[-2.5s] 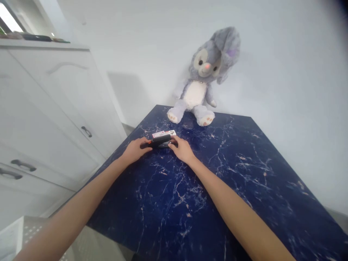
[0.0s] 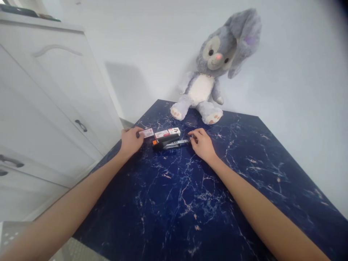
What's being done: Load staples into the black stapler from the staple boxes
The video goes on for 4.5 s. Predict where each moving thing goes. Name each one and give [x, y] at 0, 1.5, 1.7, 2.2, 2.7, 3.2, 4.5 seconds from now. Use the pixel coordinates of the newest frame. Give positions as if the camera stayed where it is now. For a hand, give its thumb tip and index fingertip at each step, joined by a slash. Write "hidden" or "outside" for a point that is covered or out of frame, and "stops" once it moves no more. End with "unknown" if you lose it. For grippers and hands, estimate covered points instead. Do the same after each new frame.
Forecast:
white and red staple box: hidden [147, 128] [148, 130] [149, 128] [163, 139] [159, 137] [164, 144]
left hand: [142, 133]/[144, 131] [146, 130]/[148, 124] [148, 132]/[149, 125] [146, 128]/[148, 123] [158, 139]/[160, 136] [154, 137]/[156, 133] [160, 141]/[163, 139]
right hand: [192, 138]/[188, 135] [194, 136]/[192, 135] [193, 138]/[189, 140] [193, 138]/[188, 137] [180, 140]/[172, 140] [179, 150]/[174, 146] [185, 147]/[176, 148]

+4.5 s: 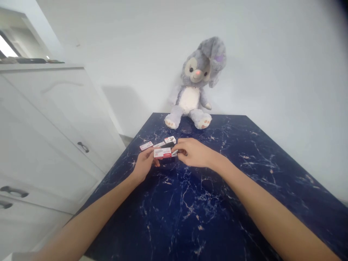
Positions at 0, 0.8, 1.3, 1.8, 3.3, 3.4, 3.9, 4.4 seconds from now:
black stapler with orange button: [168, 146] hidden hidden hidden [163, 151] stops
left hand: [158, 151]/[161, 149] [156, 149]/[162, 148] [159, 152]/[163, 146] [162, 156]/[163, 151] [155, 160]/[158, 146] [155, 161]/[158, 146] [159, 160]/[161, 148] [160, 160]/[160, 148]
right hand: [180, 153]/[172, 155] [180, 146]/[176, 148] [178, 147]/[173, 150] [177, 146]/[171, 147] [184, 151]/[182, 146] [185, 151]/[183, 145] [177, 155]/[174, 143] [176, 155]/[175, 140]

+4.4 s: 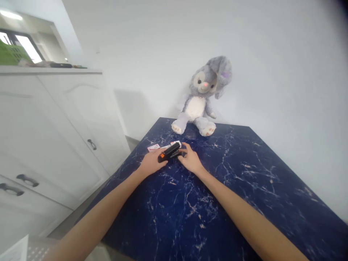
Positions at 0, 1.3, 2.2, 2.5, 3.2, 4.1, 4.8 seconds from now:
white and red staple box: hidden [167, 149] [161, 148] [162, 147] [185, 195] stops
white staple box with pink border: [153, 147] hidden [153, 145] [153, 147] [153, 145] [150, 152] [165, 147]
left hand: [167, 162]/[167, 150] [162, 154]/[161, 144] [151, 149]/[153, 143] [155, 150]/[154, 145] [158, 150]/[159, 144] [155, 155]/[155, 147] [164, 155]/[167, 148]
right hand: [181, 158]/[181, 144] [184, 141]/[180, 142] [178, 153]/[176, 137] [173, 155]/[175, 138] [177, 151]/[176, 137] [178, 152]/[174, 143] [186, 142]/[184, 139]

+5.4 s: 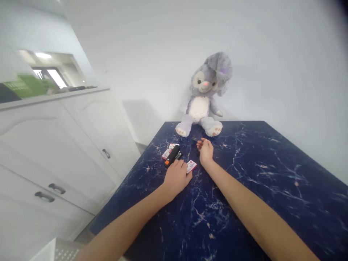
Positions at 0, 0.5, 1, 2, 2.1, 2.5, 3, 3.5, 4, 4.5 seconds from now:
black stapler with orange button: [173, 155] [173, 155] [179, 161] [195, 177] [198, 179] [205, 180] [209, 184] [207, 182] stops
white staple box with pink border: [190, 166] [189, 161] [189, 161] [210, 194] [209, 196] [214, 203] [214, 203] [214, 203] [214, 200] [220, 205]
left hand: [191, 171]/[190, 169] [162, 151]/[166, 149] unknown
right hand: [205, 139]/[199, 140] [206, 139]/[201, 141] [210, 139]/[202, 139] [220, 200]/[212, 194] [221, 201]/[212, 196] [226, 190]/[223, 189] [221, 192]/[225, 190] [239, 190]/[241, 188] [225, 210]/[226, 212] [223, 217]/[227, 214]

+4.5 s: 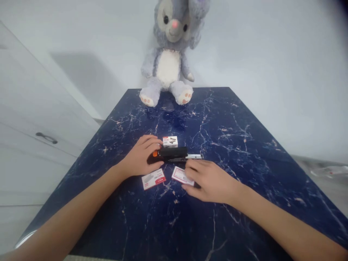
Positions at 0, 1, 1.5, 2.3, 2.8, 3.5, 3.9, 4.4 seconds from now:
white and red staple box: [153, 179] [153, 182] [159, 176] [179, 171] [175, 169] [162, 163] [162, 163] [166, 163]
left hand: [161, 163]/[163, 152] [159, 173]/[151, 171] [158, 182]/[157, 176] [166, 164]/[176, 154] [162, 160]/[171, 159] [148, 156]/[156, 154] [148, 157]/[155, 155] [151, 158]/[158, 158]
right hand: [186, 186]/[189, 182] [183, 186]/[186, 179] [180, 190]/[175, 173] [185, 179]/[187, 163] [182, 180]/[186, 159] [183, 177]/[180, 166] [184, 175]/[178, 164] [185, 175]/[179, 169]

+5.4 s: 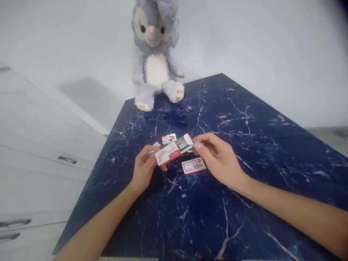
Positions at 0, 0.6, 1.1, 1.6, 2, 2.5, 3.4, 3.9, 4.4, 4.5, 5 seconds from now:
white and red staple box: [167, 153] [175, 165] [176, 160] [171, 163] [173, 161] [173, 158] [170, 155] [175, 159] [179, 154] [181, 156] [184, 164]
left hand: [158, 156]/[159, 153] [162, 169]/[168, 157] [167, 168]/[168, 161] [161, 161]/[162, 156] [161, 163]/[163, 156] [162, 159]/[162, 154] [160, 153]/[160, 151] [164, 158]/[164, 155] [167, 158]/[168, 155] [171, 163]/[172, 158] [179, 176]/[180, 168]
right hand: [196, 147]/[194, 147] [199, 158]/[197, 154] [199, 154]/[195, 152] [195, 170]/[191, 166] [197, 164]/[192, 161] [194, 159]/[188, 155] [192, 162]/[185, 155] [194, 159]/[184, 155] [191, 148]/[188, 145] [193, 147]/[189, 145] [191, 151]/[187, 147]

